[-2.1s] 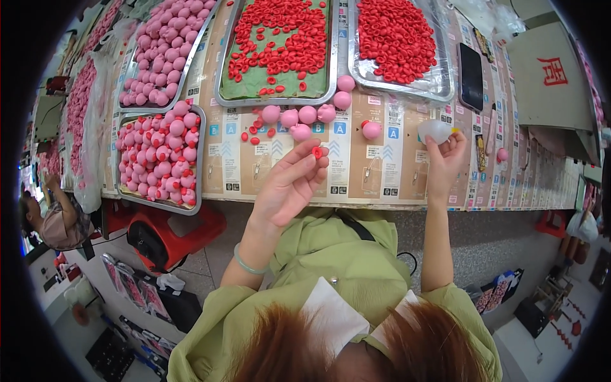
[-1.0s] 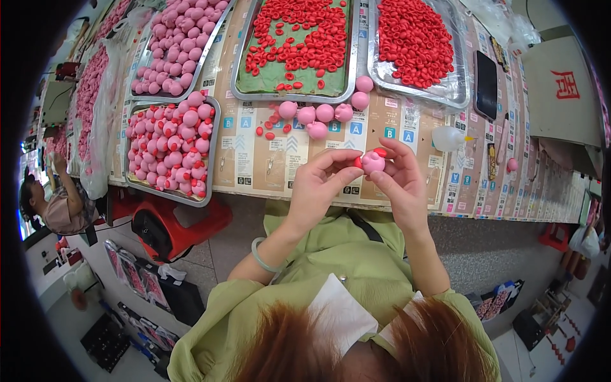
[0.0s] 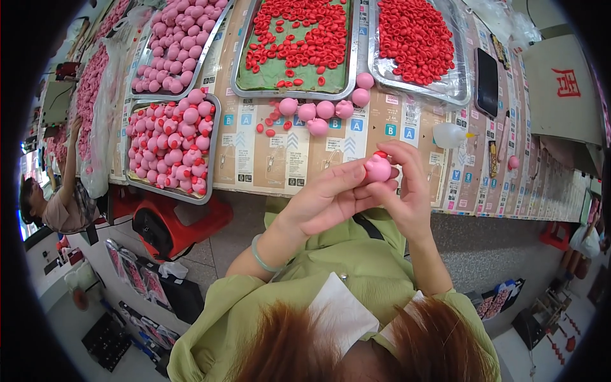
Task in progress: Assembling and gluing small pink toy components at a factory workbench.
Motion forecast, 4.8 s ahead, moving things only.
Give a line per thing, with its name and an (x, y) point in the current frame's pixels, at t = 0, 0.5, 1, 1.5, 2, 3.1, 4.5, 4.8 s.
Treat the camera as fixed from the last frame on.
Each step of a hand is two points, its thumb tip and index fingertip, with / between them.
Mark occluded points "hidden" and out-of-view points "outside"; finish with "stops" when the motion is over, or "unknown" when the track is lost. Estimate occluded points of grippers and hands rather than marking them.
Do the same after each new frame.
white glue bottle with yellow nozzle: (449, 135) (449, 135) (449, 135) (449, 135) (449, 135) (403, 166) (401, 182) (422, 169)
round pink toy head: (377, 169) (380, 176) (361, 169) (176, 119) hidden hidden hidden hidden
small red toy ear: (365, 169) (366, 176) (367, 182) hidden hidden hidden hidden hidden
left hand: (361, 164)/(386, 162) (364, 171)/(384, 166) (374, 188)/(364, 154) (186, 126)/(169, 115) (257, 121)/(253, 115) (329, 146)/(335, 141) (322, 150)/(339, 145) (316, 150)/(332, 142)
right hand: (375, 181)/(385, 149) (368, 189)/(382, 157) (364, 189)/(370, 148) (400, 165)/(403, 144) (470, 161)/(491, 154) (403, 172)/(404, 139) (383, 196)/(413, 171) (411, 180)/(432, 160)

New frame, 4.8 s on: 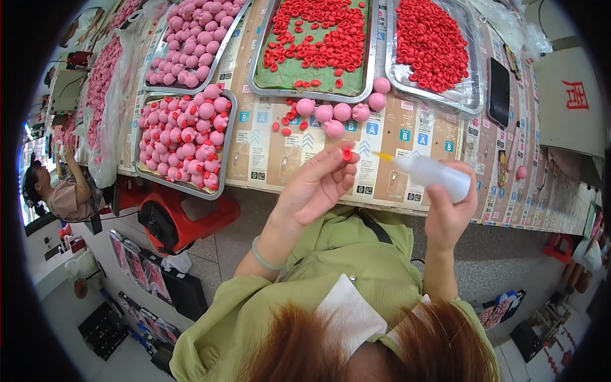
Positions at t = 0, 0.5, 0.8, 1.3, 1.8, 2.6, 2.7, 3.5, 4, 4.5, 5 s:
white glue bottle with yellow nozzle: (435, 176) (458, 148) stops
round pink toy head: (360, 113) (360, 113) (362, 113) (380, 157) (382, 166) (383, 173) (383, 174) (378, 180) (398, 150) (416, 131) (416, 131)
small red toy ear: (347, 155) (307, 140) (322, 143) (363, 152) (371, 163) (372, 171) (372, 172) (393, 190) (401, 148) (411, 124) (411, 124)
left hand: (332, 152)/(348, 144) (299, 147)/(307, 131) (312, 148)/(323, 138) (360, 160)/(362, 145) (364, 171)/(366, 156) (357, 160)/(388, 171) (357, 161)/(389, 170) (394, 204)/(373, 162) (323, 151)/(316, 137) (288, 137)/(283, 128) (319, 148)/(320, 136)
right hand: (423, 185)/(445, 167) (459, 153)/(482, 150) (368, 125)/(376, 104) (374, 171)/(381, 142) (376, 185)/(383, 154) (380, 188)/(387, 163) (380, 189)/(389, 161) (374, 201)/(376, 167) (399, 158)/(402, 142) (447, 158)/(469, 146) (456, 149)/(472, 136)

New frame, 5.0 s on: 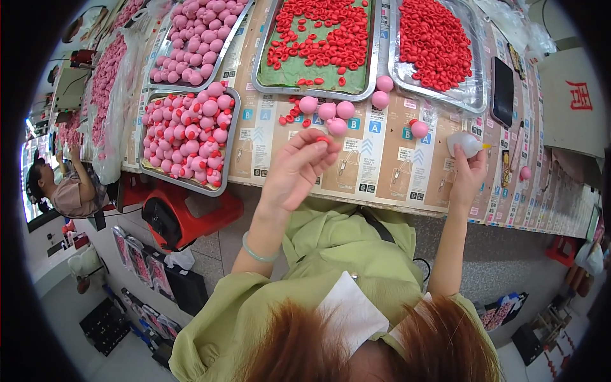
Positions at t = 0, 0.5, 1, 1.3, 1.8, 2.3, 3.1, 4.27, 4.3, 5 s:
white glue bottle with yellow nozzle: (464, 145) (436, 176) (437, 185) (429, 183) (426, 187) (471, 147) (467, 153) stops
round pink toy head: (419, 129) (419, 129) (419, 129) (419, 129) (419, 129) (419, 129) (419, 131) (388, 163) (387, 164) (382, 180)
small red toy ear: (412, 123) (412, 123) (412, 123) (412, 123) (412, 123) (412, 123) (416, 122) (396, 153) (396, 153) (383, 165)
small red toy ear: (323, 141) (341, 147) (360, 153) (362, 155) (361, 154) (351, 145) (356, 150) (375, 162) (375, 162) (376, 172)
left hand: (320, 145)/(321, 133) (351, 151)/(358, 143) (345, 149)/(359, 140) (347, 152)/(362, 144) (346, 152)/(360, 143) (339, 148)/(349, 133) (349, 153)/(358, 143) (372, 170)/(378, 154) (371, 169)/(377, 153) (370, 181)/(380, 155)
right hand: (459, 148)/(475, 134) (428, 191)/(445, 165) (424, 201)/(454, 176) (412, 199)/(445, 174) (407, 202)/(441, 178) (466, 153)/(482, 146) (410, 133)/(418, 115) (389, 174)/(389, 149) (388, 175)/(389, 149) (380, 195)/(389, 164)

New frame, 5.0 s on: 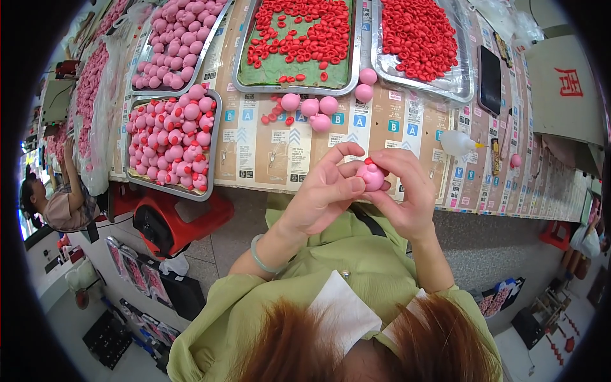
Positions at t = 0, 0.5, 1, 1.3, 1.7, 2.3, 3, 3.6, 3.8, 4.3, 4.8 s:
round pink toy head: (369, 177) (370, 170) (366, 171) (375, 165) (374, 167) (373, 168) (375, 171) (203, 138) (147, 166) hidden hidden
small red toy ear: (368, 162) (372, 156) (370, 155) (379, 152) (380, 154) (380, 155) (386, 158) hidden hidden hidden hidden
small red toy ear: (364, 168) (365, 176) (375, 182) (369, 171) (373, 177) (370, 176) (381, 185) hidden hidden hidden hidden
left hand: (358, 178)/(367, 150) (369, 184)/(363, 143) (382, 194)/(350, 145) (362, 168)/(371, 148) (367, 175)/(374, 146) (365, 174)/(372, 146) (382, 189)/(373, 150) (234, 136)/(209, 121) (156, 160)/(140, 160) (233, 133)/(231, 125) (291, 57)/(287, 55)
right hand: (368, 191)/(376, 159) (366, 187)/(378, 152) (365, 190)/(371, 150) (366, 181)/(382, 148) (369, 183)/(384, 153) (369, 183)/(383, 154) (366, 182)/(386, 151) (387, 167)/(404, 137) (394, 164)/(404, 138) (461, 173)/(486, 165) (449, 147)/(469, 135)

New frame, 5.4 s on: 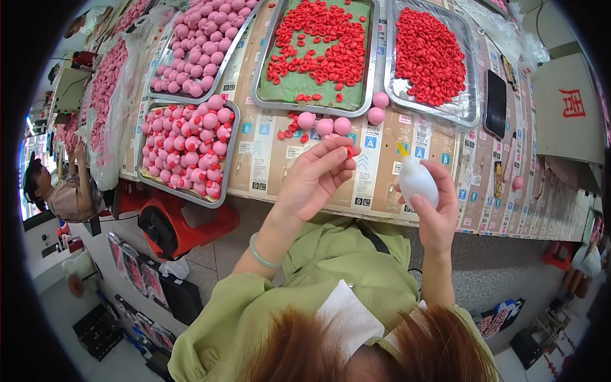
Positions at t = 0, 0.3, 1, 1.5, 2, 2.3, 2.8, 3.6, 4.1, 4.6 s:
white glue bottle with yellow nozzle: (417, 181) (426, 191) (418, 194) (443, 182) (464, 158) stops
round pink toy head: (376, 116) (376, 116) (376, 116) (376, 116) (376, 116) (375, 116) (392, 167) (386, 186) (387, 189) (382, 197)
small red toy ear: (349, 152) (351, 161) (353, 164) (343, 161) (317, 150) (330, 156) (361, 164) (374, 182) (375, 185) (372, 198)
left hand: (338, 149)/(350, 139) (337, 159)/(350, 150) (340, 162)/(353, 154) (331, 159)/(344, 149) (310, 155)/(317, 141) (323, 163)/(330, 145) (354, 172)/(361, 155) (371, 188)/(374, 178) (370, 185)/(387, 174) (368, 192)/(396, 191)
right hand: (414, 195)/(424, 166) (414, 207)/(441, 180) (409, 210)/(434, 186) (437, 190)/(457, 175) (465, 167)/(484, 164) (381, 130)/(388, 109) (388, 181)/(398, 148) (379, 194)/(390, 175) (378, 199)/(395, 176) (379, 211)/(389, 181)

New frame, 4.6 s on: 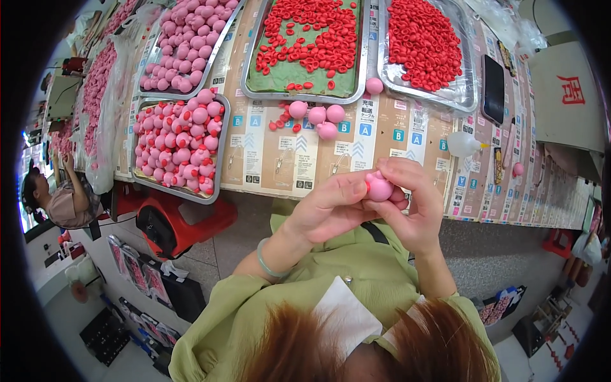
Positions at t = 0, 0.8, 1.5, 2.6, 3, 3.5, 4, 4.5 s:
white glue bottle with yellow nozzle: (463, 144) (463, 144) (463, 144) (412, 184) (410, 183) (431, 173) (459, 143) (459, 143)
round pink toy head: (378, 186) (359, 178) (399, 132) stops
small red toy ear: (368, 187) (369, 187) hidden (399, 124) stops
small red toy ear: (297, 128) (297, 128) (290, 130) (346, 153) (345, 152) (341, 148) (333, 143) (343, 148)
left hand: (363, 181)/(393, 179) (375, 191)/(363, 159) (295, 134)/(291, 130) (331, 149)/(344, 143) (332, 150)/(343, 142) (329, 148)/(340, 138) (325, 150)/(331, 133) (337, 154)/(343, 139)
right hand: (376, 200)/(386, 169) (364, 188)/(365, 165) (457, 161)/(494, 162) (398, 196)/(424, 175) (395, 193)/(420, 174) (419, 182)/(438, 165) (458, 150)/(478, 148) (395, 139)/(402, 122)

